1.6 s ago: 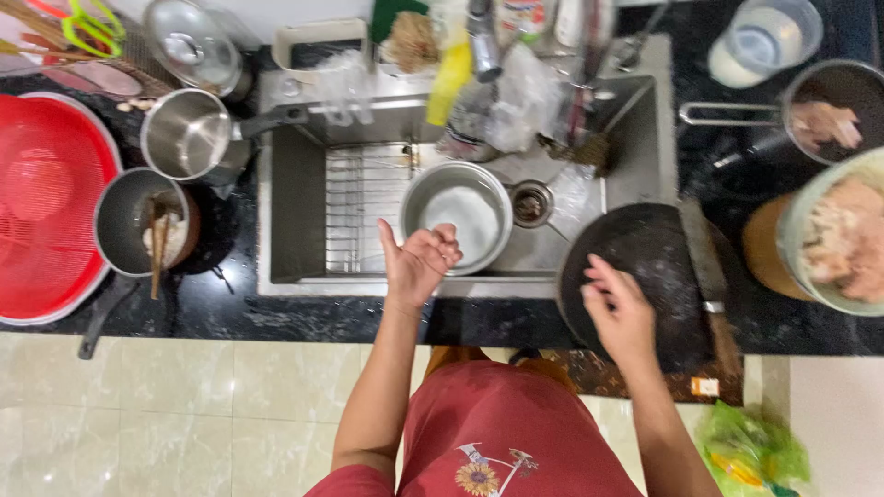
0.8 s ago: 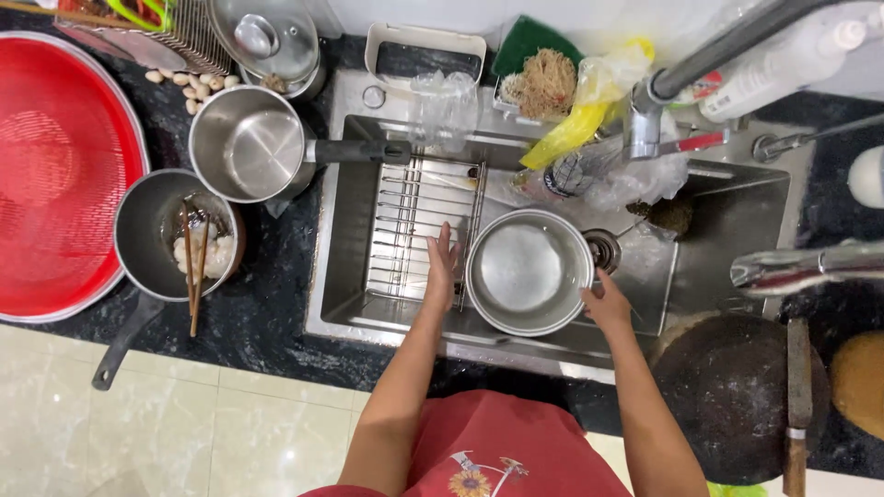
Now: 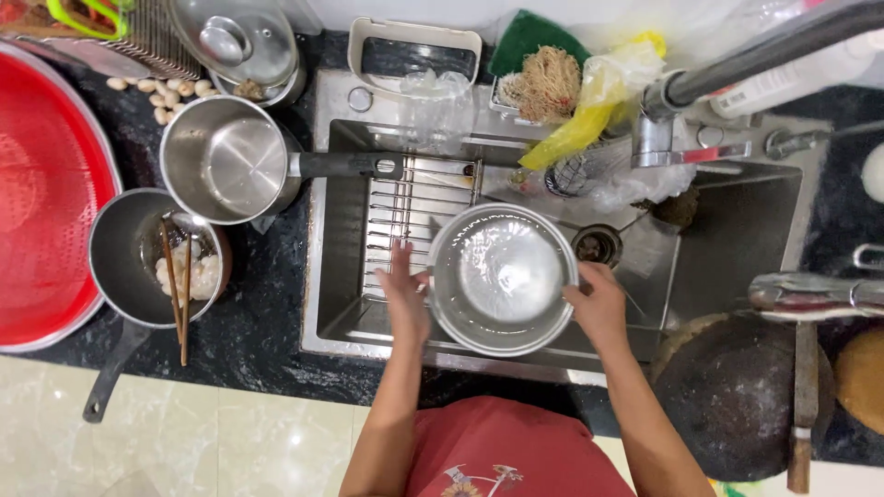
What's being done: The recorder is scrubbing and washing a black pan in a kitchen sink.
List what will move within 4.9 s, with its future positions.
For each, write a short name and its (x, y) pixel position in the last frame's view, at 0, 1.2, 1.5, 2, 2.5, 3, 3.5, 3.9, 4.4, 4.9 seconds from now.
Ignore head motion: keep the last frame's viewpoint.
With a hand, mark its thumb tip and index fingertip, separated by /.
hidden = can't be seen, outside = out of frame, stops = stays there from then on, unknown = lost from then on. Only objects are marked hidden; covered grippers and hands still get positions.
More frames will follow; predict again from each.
round metal pot: (500, 279) (410, 266) stops
round flat black pan: (739, 396) (739, 396) (739, 396) (739, 396) (739, 396) (739, 396) (628, 331) (564, 283) (554, 257) (566, 271)
wooden-handled knife: (804, 400) (804, 400) (804, 400) (804, 400) (804, 400) (786, 408) (701, 343) (647, 308) (654, 313) (639, 308)
left hand: (375, 267)/(395, 241) (457, 269)/(507, 242) (557, 303)/(595, 277) (654, 321)/(674, 304) (652, 307)/(666, 306) (639, 307)/(632, 294) (561, 253)/(548, 246) (511, 241)/(486, 239) (525, 256)/(507, 239) (626, 313)/(635, 315)
right hand: (568, 289)/(572, 260) (551, 298)/(559, 282) (646, 344)/(656, 335) outside outside (787, 443)/(803, 431) (694, 394)/(716, 365) (659, 360)/(668, 328) (668, 376)/(693, 341) (675, 379)/(677, 350)

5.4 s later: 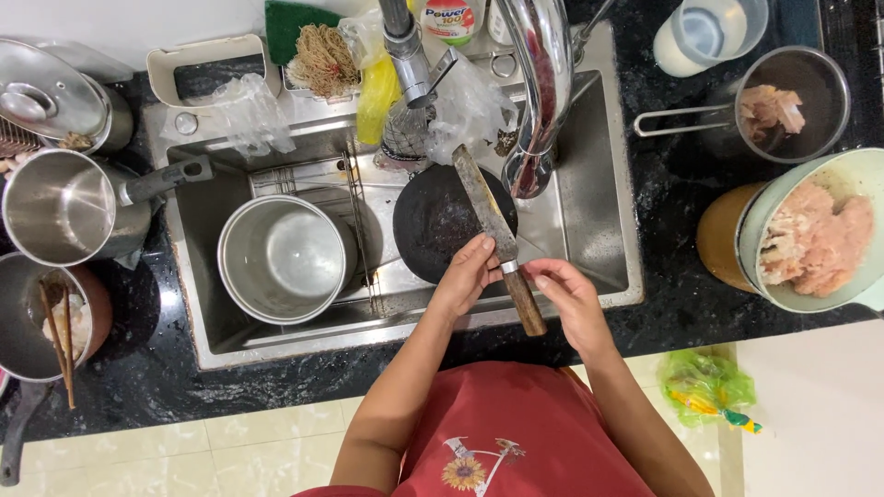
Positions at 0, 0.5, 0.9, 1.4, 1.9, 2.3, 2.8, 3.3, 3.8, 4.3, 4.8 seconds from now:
wooden-handled knife: (499, 237) (502, 237) (500, 237) (491, 232) (487, 236) (473, 248) (477, 272) (483, 174) hidden hidden hidden
left hand: (490, 239)/(503, 240) (496, 248)/(509, 251) (493, 246)/(504, 251) (483, 238)/(497, 237) (478, 238)/(492, 237) (471, 248)/(481, 245) (480, 261)/(470, 250) (518, 189)/(516, 193) (521, 160)/(522, 170) (514, 137)/(512, 159) (507, 168)/(506, 163)
right hand: (539, 277)/(530, 265) (522, 271)/(525, 265) (533, 263)/(524, 263) (520, 274)/(512, 254) (533, 260)/(525, 235) (536, 120)/(538, 81) (435, 77)/(436, 26) (457, 175)/(453, 167) (488, 145)/(494, 146) (501, 127)/(493, 131) (477, 162)/(479, 164)

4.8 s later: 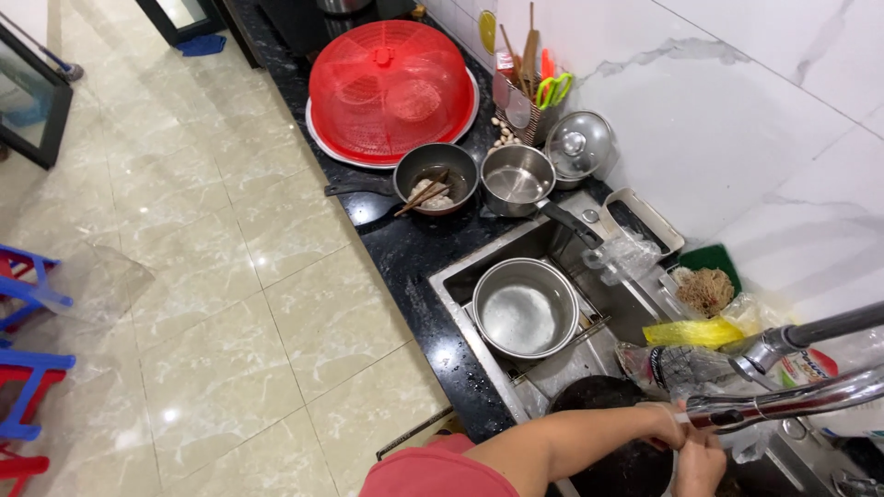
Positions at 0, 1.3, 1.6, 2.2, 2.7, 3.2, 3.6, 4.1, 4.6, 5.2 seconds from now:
wooden-handled knife: hidden (605, 418) (563, 399) (568, 393) (593, 394) stops
brownish steel wool scourer: hidden (735, 481) (711, 469) outside (670, 429) (666, 446) stops
small clear plastic bag: hidden hidden hidden (667, 423) (667, 423) (643, 418) (623, 442) (610, 452) (624, 448) (625, 479)
left hand: (693, 447)/(693, 444) (544, 400)/(568, 388) (511, 395)/(513, 393) (509, 378)/(515, 379) (596, 413)/(580, 421) (595, 406)/(588, 409) (616, 431)/(612, 424) (602, 431)/(600, 440) (628, 450)/(641, 439) (641, 466)/(646, 460)
right hand: (691, 415)/(685, 417) outside/(690, 475) (659, 496)/(670, 489) outside (625, 439)/(639, 428) (637, 440)/(649, 430) (634, 446)/(644, 433) (633, 455)/(632, 439) (627, 456)/(641, 451) (633, 472)/(644, 469)

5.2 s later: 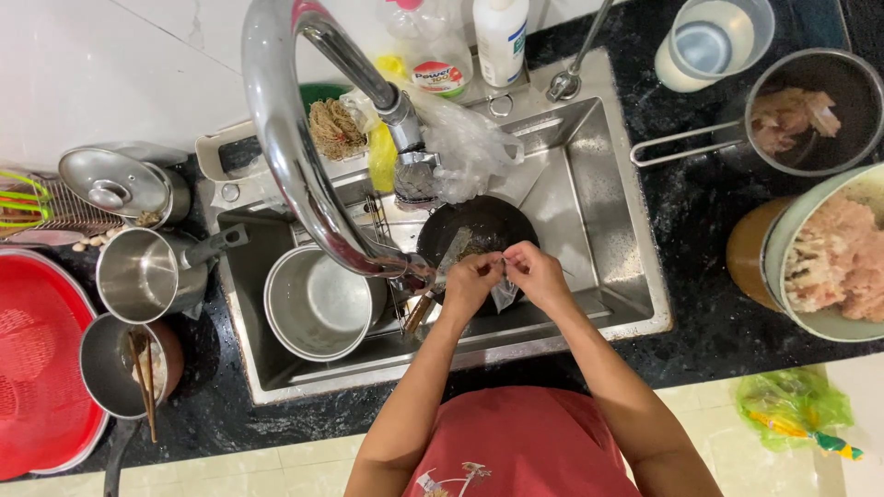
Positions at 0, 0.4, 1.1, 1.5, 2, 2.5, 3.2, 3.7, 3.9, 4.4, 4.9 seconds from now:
small clear plastic bag: (503, 287) (499, 293) (504, 287) (502, 285) (467, 288) (468, 287) (454, 270) (478, 254) (492, 250) (505, 258) (488, 210)
chrome faucet lever: (424, 159) (424, 159) (424, 159) (424, 159) (424, 159) (424, 159) (395, 162) (421, 136) stops
left hand: (498, 265)/(497, 255) (495, 269)/(497, 266) (492, 269)/(498, 261) (480, 260)/(487, 257) (450, 267)/(450, 263) (461, 276)/(458, 277) (444, 257)/(447, 258) (459, 242)/(461, 241) (468, 236)/(480, 240) (490, 245)/(498, 237) (481, 206)/(477, 198)
right hand: (506, 269)/(507, 256) (505, 267)/(508, 260) (508, 257)/(502, 251) (637, 254)/(622, 245) (491, 258)/(488, 255) (463, 182)/(463, 152) (405, 166)/(396, 119) (478, 164)/(465, 137) (533, 219)/(502, 221) (516, 233)/(511, 214) (504, 251)/(488, 230)

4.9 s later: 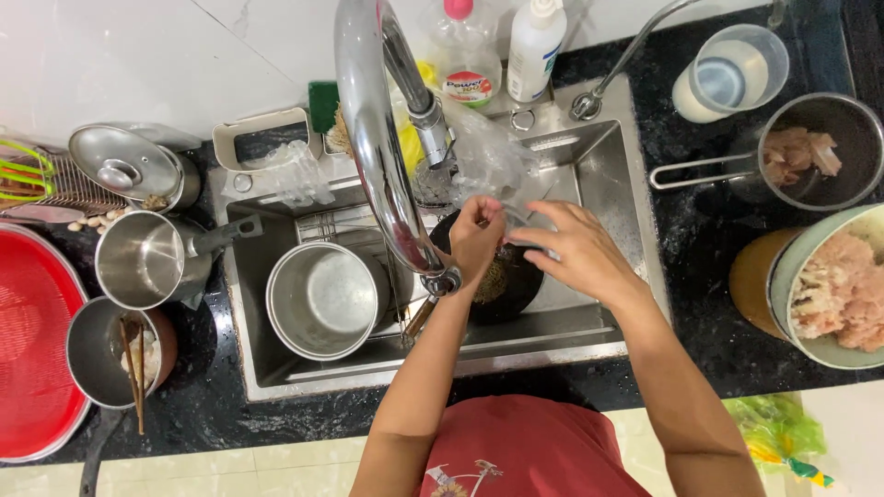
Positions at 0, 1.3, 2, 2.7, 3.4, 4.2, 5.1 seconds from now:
small clear plastic bag: (514, 218) (477, 40) (482, 42) (481, 37) (491, 55) (545, 223) (566, 226)
left hand: (502, 215)/(498, 206) (446, 71)/outside (441, 54)/outside (432, 58)/(441, 9) (448, 61)/outside outside/(488, 5) outside/(503, 8)
right hand: (530, 257)/(515, 236) (512, 39)/(507, 39) (516, 18)/(507, 23) (509, 15)/(494, 15) (529, 43)/(510, 33) (569, 214)/(558, 207) (595, 222)/(585, 212)

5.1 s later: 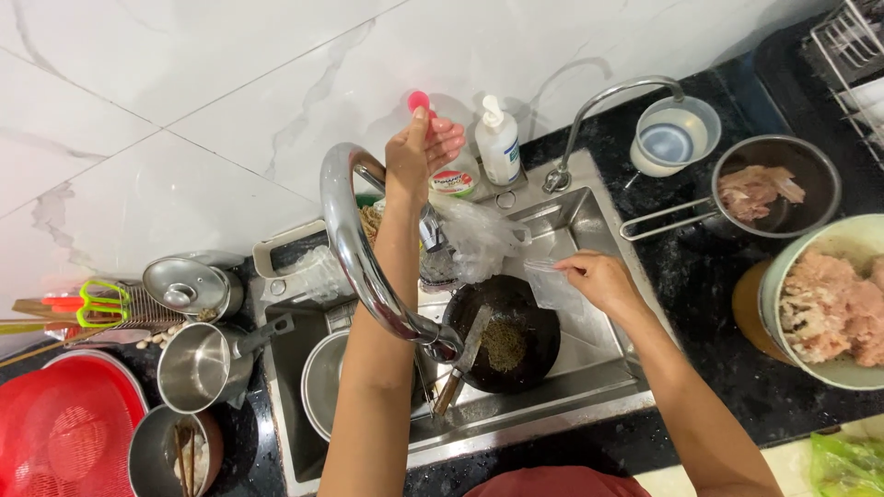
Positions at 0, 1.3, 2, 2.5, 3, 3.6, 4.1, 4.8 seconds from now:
wooden-handled knife: (463, 360) (463, 360) (463, 360) (463, 360) (463, 360) (470, 356) (477, 353) (493, 322)
brownish steel wool scourer: (503, 345) (503, 345) (503, 345) (503, 345) (503, 345) (499, 351) (454, 353) (474, 322)
small clear plastic bag: (550, 282) (474, 338) (495, 324) (579, 250) (568, 234) stops
left hand: (419, 109)/(446, 126) (443, 222)/(433, 212) (434, 213)/(425, 205) (430, 324)/(439, 326) (472, 333)/(477, 321) (499, 338)/(480, 328) (442, 320)/(440, 325) (477, 331)/(481, 307)
right hand: (567, 275)/(557, 268) (480, 336)/(471, 333) (493, 330)/(489, 314) (561, 272)/(559, 266) (533, 280)/(528, 261) (524, 331)/(520, 326) (459, 404)/(458, 385) (503, 343)/(510, 340)

